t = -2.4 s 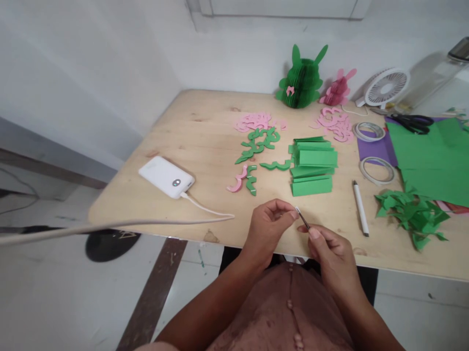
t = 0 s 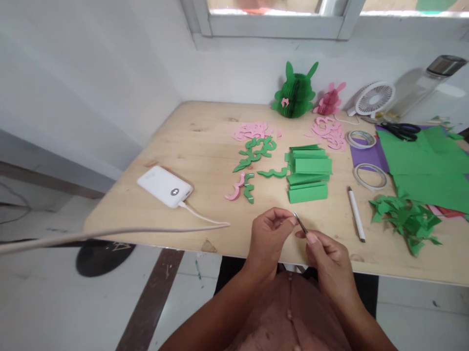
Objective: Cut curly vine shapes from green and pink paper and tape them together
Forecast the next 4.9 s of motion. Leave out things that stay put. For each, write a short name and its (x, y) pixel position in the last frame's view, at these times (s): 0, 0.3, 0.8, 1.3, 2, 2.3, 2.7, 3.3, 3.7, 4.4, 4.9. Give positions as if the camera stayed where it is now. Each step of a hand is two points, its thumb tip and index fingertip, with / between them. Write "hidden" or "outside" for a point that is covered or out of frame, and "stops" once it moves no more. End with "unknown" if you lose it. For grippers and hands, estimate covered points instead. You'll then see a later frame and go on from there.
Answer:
blue-handled thread snips: (305, 231) (305, 230) (305, 232) (306, 232) (308, 235) (311, 237) (311, 238) (310, 237) (311, 235) (312, 245) (310, 245)
left hand: (299, 219)/(296, 222) (300, 219)/(296, 221) (299, 220)/(296, 223) (300, 221)/(297, 224) (299, 221)/(295, 224) (299, 223)/(296, 224) (299, 223)/(294, 222) (300, 221)/(294, 222) (297, 222)/(293, 222) (299, 220)/(284, 202) (297, 220)/(284, 202)
right hand: (306, 233)/(294, 239) (307, 233)/(295, 239) (304, 234)/(295, 236) (306, 236)/(297, 238) (304, 240)/(298, 237) (305, 242)/(299, 238) (305, 243)/(299, 239) (304, 242)/(298, 238) (304, 240)/(299, 236) (313, 235)/(298, 249) (312, 236)/(298, 250)

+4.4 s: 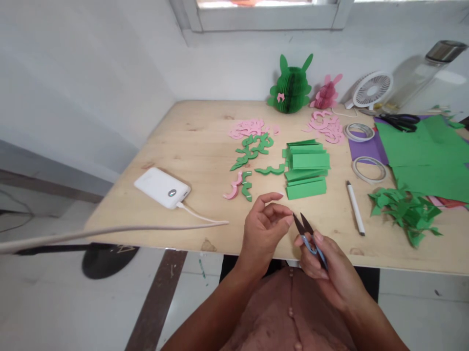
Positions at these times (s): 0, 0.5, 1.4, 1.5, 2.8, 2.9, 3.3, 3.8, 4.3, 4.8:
blue-handled thread snips: (311, 241) (309, 241) (309, 242) (310, 242) (402, 233) (401, 233) (387, 220) (380, 218) (379, 218) (377, 216)
small strip of white tape: (292, 215) (291, 216) (292, 216) (293, 216) (293, 227) (292, 227) (289, 227) (271, 227) (266, 218) (267, 216)
left hand: (296, 217)/(281, 198) (295, 216)/(281, 199) (297, 218)/(282, 200) (298, 218)/(284, 200) (294, 224)/(281, 210) (294, 225)/(280, 210) (292, 225)/(277, 211) (274, 226)/(262, 212) (268, 217)/(257, 206) (268, 215)/(259, 204)
right hand: (311, 231)/(297, 246) (310, 232)/(297, 246) (310, 231)/(294, 247) (310, 231)/(295, 250) (405, 223)/(378, 226) (402, 223)/(377, 226) (382, 224)/(381, 221) (371, 217)/(382, 214) (372, 217)/(381, 210) (370, 215)/(380, 210)

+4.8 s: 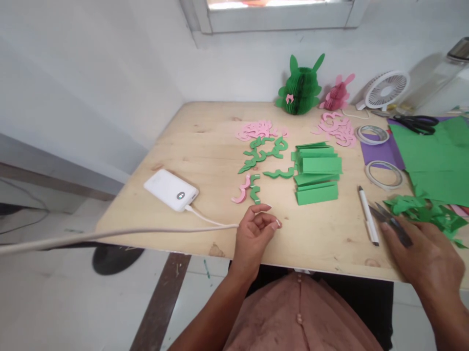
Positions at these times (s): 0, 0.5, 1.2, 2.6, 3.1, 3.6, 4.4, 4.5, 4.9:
small strip of white tape: (278, 223) (273, 228) (267, 230) hidden hidden hidden hidden hidden hidden
green curly paper vine piece: (278, 174) (278, 174) hidden hidden (274, 175) (282, 191) (294, 219) stops
left hand: (280, 222)/(269, 210) (273, 225)/(265, 215) (268, 230)/(265, 222) (254, 230)/(253, 217) (259, 230)/(259, 219) (257, 231)/(258, 219) (288, 239)/(289, 221) stops

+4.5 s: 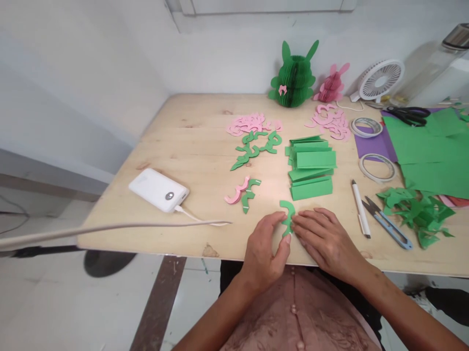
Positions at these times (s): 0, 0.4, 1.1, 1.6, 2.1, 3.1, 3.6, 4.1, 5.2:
left hand: (285, 238)/(286, 218) (285, 237)/(286, 219) (285, 237)/(291, 220) (287, 239)/(296, 220) (285, 238)/(293, 221) (288, 239)/(297, 230) (290, 242)/(300, 236) (292, 241)/(296, 230) (291, 240)/(297, 231)
right hand: (302, 237)/(290, 230) (305, 233)/(294, 224) (290, 218)/(287, 219) (291, 215)/(291, 219) (293, 215)/(295, 221) (295, 212)/(294, 217) stops

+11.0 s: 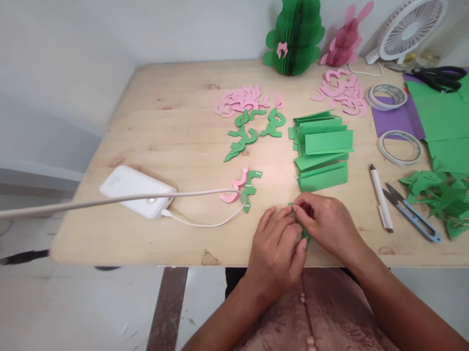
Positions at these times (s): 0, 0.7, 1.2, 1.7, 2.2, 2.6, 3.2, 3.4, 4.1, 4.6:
left hand: (302, 240)/(309, 230) (306, 241)/(308, 231) (306, 240)/(307, 230) (301, 240)/(303, 239) (300, 240)/(304, 240) (300, 240)/(302, 240) (300, 240)/(303, 240) (300, 240)/(302, 240) (303, 241)/(303, 241) (303, 238)/(303, 235)

